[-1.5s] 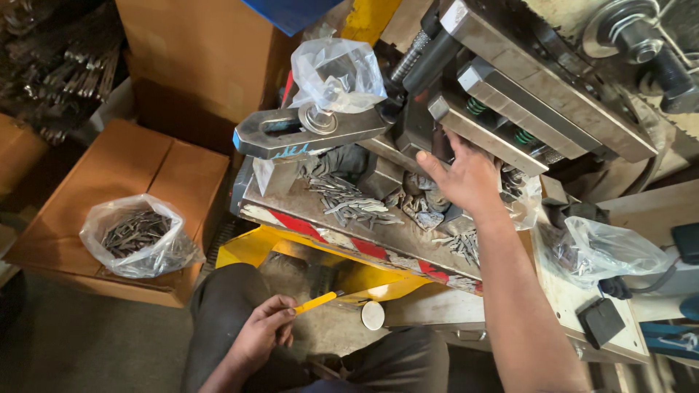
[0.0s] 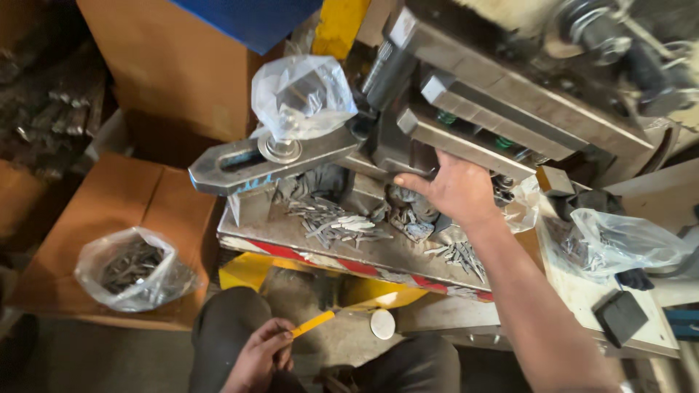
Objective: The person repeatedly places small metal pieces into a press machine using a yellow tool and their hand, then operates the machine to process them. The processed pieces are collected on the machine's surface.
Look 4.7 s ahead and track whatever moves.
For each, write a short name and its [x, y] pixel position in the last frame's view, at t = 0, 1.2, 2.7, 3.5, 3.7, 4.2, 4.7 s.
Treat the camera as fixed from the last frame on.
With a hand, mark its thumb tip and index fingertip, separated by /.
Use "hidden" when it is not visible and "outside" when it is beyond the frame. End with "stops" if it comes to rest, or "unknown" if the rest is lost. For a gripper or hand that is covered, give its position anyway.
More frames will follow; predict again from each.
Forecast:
yellow utility knife: [313, 323] [354, 302] [321, 331] [322, 336] [330, 334] [391, 199] [415, 157]
left hand: [288, 335]/[292, 331] [338, 325]/[340, 315] [303, 358]/[307, 341] [301, 361]/[306, 348] [305, 354]/[310, 341] [363, 218]/[363, 213] [401, 156]/[402, 152]
right hand: [400, 186]/[431, 132] [349, 213]/[369, 204] [439, 265]/[438, 269] [438, 263]/[438, 266] [442, 261]/[440, 264] [438, 270]/[438, 271] [441, 276]/[441, 275]

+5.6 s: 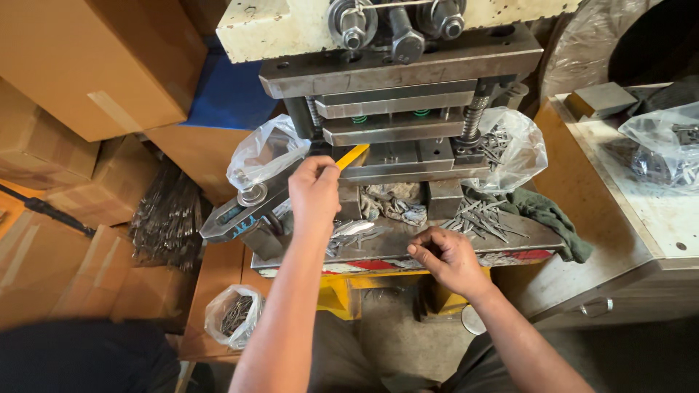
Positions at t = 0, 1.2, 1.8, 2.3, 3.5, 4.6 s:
yellow utility knife: [351, 157] [333, 242] [380, 330] stops
left hand: [335, 167]/[338, 164] [311, 273]/[312, 269] [360, 347]/[357, 346] stops
right hand: [411, 249]/[416, 246] [401, 246]/[403, 237] [333, 179]/[349, 132] [313, 179]/[312, 152] [324, 180]/[337, 143] [338, 185]/[343, 133]

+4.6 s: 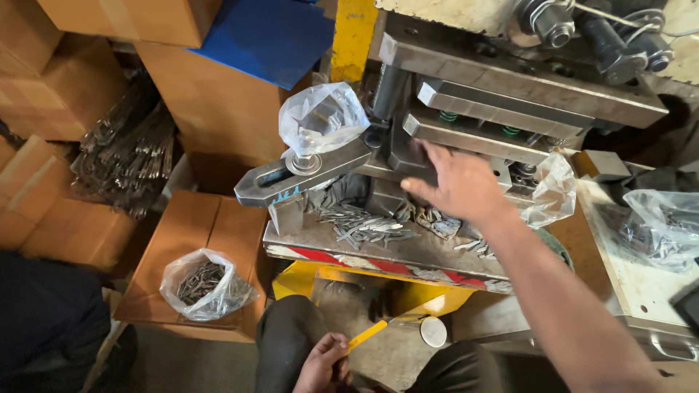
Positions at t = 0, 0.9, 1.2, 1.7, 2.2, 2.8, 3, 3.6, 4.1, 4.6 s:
right hand: [405, 184]/[423, 132] [413, 183]/[438, 141] [423, 232]/[424, 220] [386, 275]/[389, 260] [421, 280]/[428, 260] [421, 275]/[423, 270] [435, 278]/[430, 272] [414, 171]/[435, 137] [398, 156]/[426, 122] [395, 151]/[420, 125]

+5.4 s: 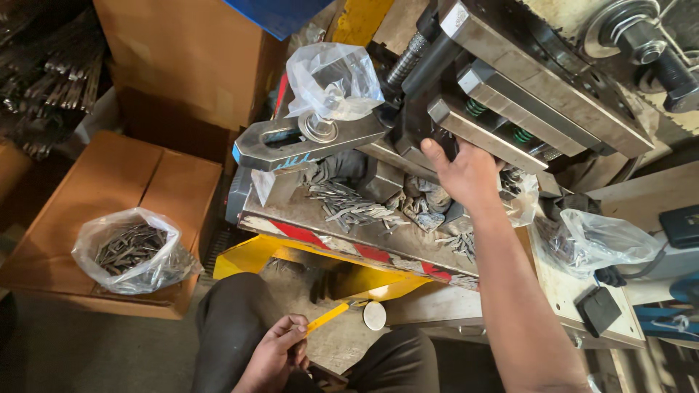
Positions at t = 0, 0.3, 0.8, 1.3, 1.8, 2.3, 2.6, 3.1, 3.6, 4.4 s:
yellow utility knife: [328, 317] [328, 317] [328, 317] [329, 316] [327, 318] [325, 318] [324, 319] [412, 210] [469, 162] [453, 153]
left hand: [303, 327]/[304, 328] [303, 327]/[305, 328] [303, 327]/[305, 326] [305, 328]/[307, 328] [303, 329]/[304, 328] [301, 329]/[303, 329] [298, 331]/[299, 329] [378, 237]/[382, 231] [456, 165]/[457, 162] [442, 154]/[442, 151]
right hand: [424, 144]/[449, 119] [420, 143]/[441, 123] [420, 141]/[447, 122] [422, 144]/[448, 120] [413, 171]/[450, 117] [414, 174]/[450, 118] [423, 179]/[454, 127] [456, 256]/[454, 247] [456, 257]/[454, 247] [456, 259]/[455, 253]

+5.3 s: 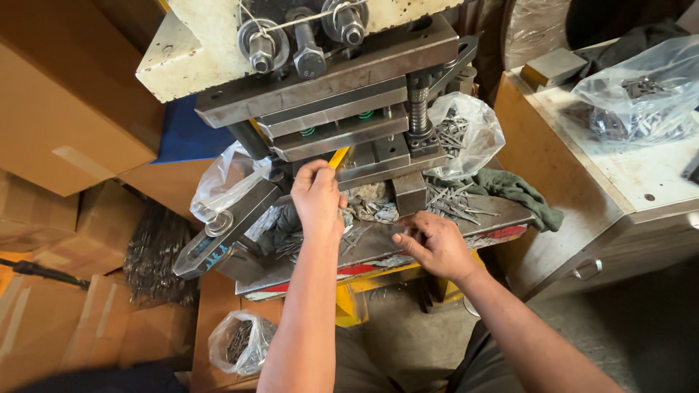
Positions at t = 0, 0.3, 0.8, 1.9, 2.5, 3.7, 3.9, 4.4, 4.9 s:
yellow utility knife: [339, 157] [337, 158] [334, 157] [347, 227] [369, 344] [367, 338] stops
thin metal strip: hidden hidden hidden hidden hidden [376, 149] [395, 149] hidden hidden
left hand: [331, 168]/[329, 164] [326, 170]/[323, 167] [322, 167]/[321, 164] [325, 264]/[329, 257] [352, 356]/[353, 348] [348, 355]/[349, 346] [347, 354]/[348, 346] [347, 354]/[347, 344] [353, 348]/[353, 340]
right hand: [397, 239]/[400, 226] [395, 239]/[404, 230] [394, 239]/[405, 231] [397, 233]/[401, 220] [346, 188]/[363, 134] [391, 164]/[382, 154] [409, 151]/[406, 143] [430, 156]/[430, 140] [369, 172]/[359, 165]

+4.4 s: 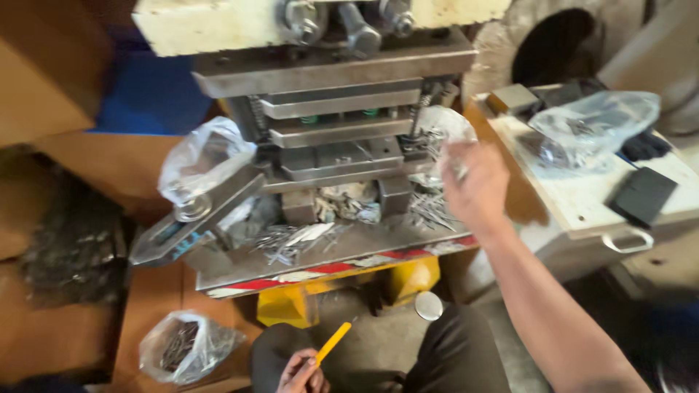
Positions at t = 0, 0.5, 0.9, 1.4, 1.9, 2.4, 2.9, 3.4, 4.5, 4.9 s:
right hand: [434, 163]/[436, 148] [374, 173]/[366, 164] [378, 165]/[376, 156] [343, 183]/[361, 133] [331, 161]/[358, 127] [328, 156]/[348, 115] [328, 168]/[352, 120] [336, 173]/[357, 124] [384, 251]/[380, 234] [386, 264]/[384, 244]

